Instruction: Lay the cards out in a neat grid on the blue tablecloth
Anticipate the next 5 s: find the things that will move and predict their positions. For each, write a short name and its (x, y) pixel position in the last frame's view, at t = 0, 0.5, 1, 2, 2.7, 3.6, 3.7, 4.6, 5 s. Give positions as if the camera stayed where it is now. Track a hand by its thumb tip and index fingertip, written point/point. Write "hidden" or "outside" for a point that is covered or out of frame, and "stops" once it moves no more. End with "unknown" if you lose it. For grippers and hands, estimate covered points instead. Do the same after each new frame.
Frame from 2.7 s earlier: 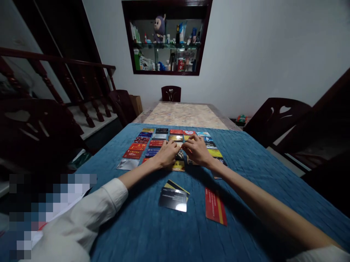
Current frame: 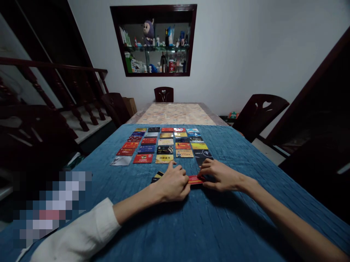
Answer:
red card with gold stripe: (195, 180) (193, 173) (190, 171) (189, 170) (188, 169) (190, 165) (190, 166) (182, 150) (176, 138)
left hand: (189, 185)/(184, 186) (183, 173)/(185, 178) (181, 170)/(187, 171) (178, 171)/(188, 165) (177, 167)/(185, 163) (180, 171)/(185, 157) (180, 171)/(185, 158) (171, 156)/(177, 145) (165, 142)/(171, 134)
right hand: (203, 185)/(201, 183) (201, 172)/(202, 179) (201, 170)/(196, 172) (198, 171)/(193, 166) (196, 173)/(191, 162) (197, 167)/(194, 159) (197, 168)/(193, 159) (189, 155)/(184, 144) (181, 141)/(178, 134)

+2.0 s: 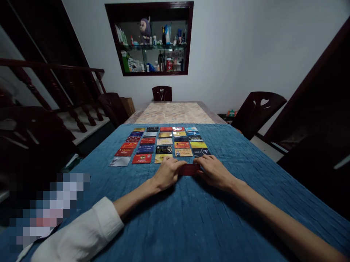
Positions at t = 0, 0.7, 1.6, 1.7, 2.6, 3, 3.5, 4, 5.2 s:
red card with gold stripe: (188, 170) (187, 168) (190, 164) (189, 164) (180, 148) (174, 136) (169, 129) stops
left hand: (178, 170)/(187, 165) (176, 167)/(184, 163) (180, 171)/(184, 157) (180, 170)/(184, 157) (170, 155)/(176, 144) (163, 141)/(170, 134) (162, 133)/(166, 129) (161, 131)/(164, 129) (159, 133)/(162, 133)
right hand: (197, 170)/(192, 165) (195, 172)/(191, 161) (197, 166)/(193, 158) (197, 167)/(193, 158) (188, 154)/(183, 143) (180, 140)/(176, 133) (174, 134)/(173, 129) (172, 132)/(171, 128) (171, 132)/(171, 131)

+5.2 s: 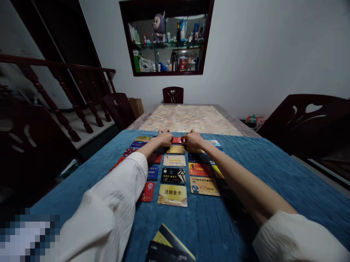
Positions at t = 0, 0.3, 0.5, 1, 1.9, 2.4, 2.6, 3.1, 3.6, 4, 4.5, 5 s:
glossy black card with white text: (168, 255) (168, 255) (168, 255) (168, 255) (168, 255) (168, 255) (168, 255) (169, 252) (177, 251) (178, 248) (179, 241) (178, 230)
left hand: (168, 144)/(171, 144) (167, 144)/(171, 144) (167, 145)/(171, 144) (167, 145)/(171, 143) (169, 160)/(172, 157) (169, 194)/(172, 194) (168, 207)/(173, 208) (169, 224)/(172, 227) outside/(170, 257) outside/(172, 258) (166, 260)/outside (160, 234)/(167, 243)
right hand: (183, 143)/(182, 142) (183, 143)/(182, 142) (183, 143)/(183, 142) (184, 144)/(183, 142) (185, 153)/(185, 155) (184, 188)/(185, 190) (185, 212)/(185, 215) outside/(176, 261) outside/(183, 259) outside/(190, 258) (194, 258)/(190, 252) (195, 236)/(185, 230)

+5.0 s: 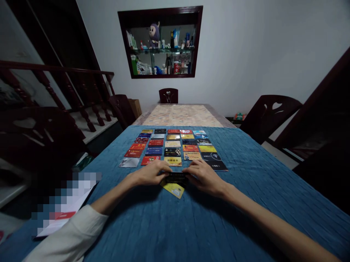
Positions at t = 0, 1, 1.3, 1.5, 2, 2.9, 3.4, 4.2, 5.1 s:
glossy black card with white text: (177, 178) (177, 173) (177, 172) (177, 172) (179, 171) (180, 169) (181, 168) (172, 151) (163, 134)
left hand: (167, 175)/(171, 179) (167, 171)/(173, 171) (167, 170)/(174, 169) (167, 169)/(174, 168) (168, 169)/(175, 167) (168, 173)/(178, 160) (169, 172)/(175, 162) (162, 155)/(168, 147) (155, 139)/(159, 133)
right hand: (186, 174)/(181, 174) (187, 174)/(180, 168) (185, 177)/(180, 166) (186, 175)/(180, 166) (186, 175)/(181, 165) (187, 173)/(185, 163) (190, 172)/(185, 161) (181, 156)/(176, 145) (169, 139)/(166, 132)

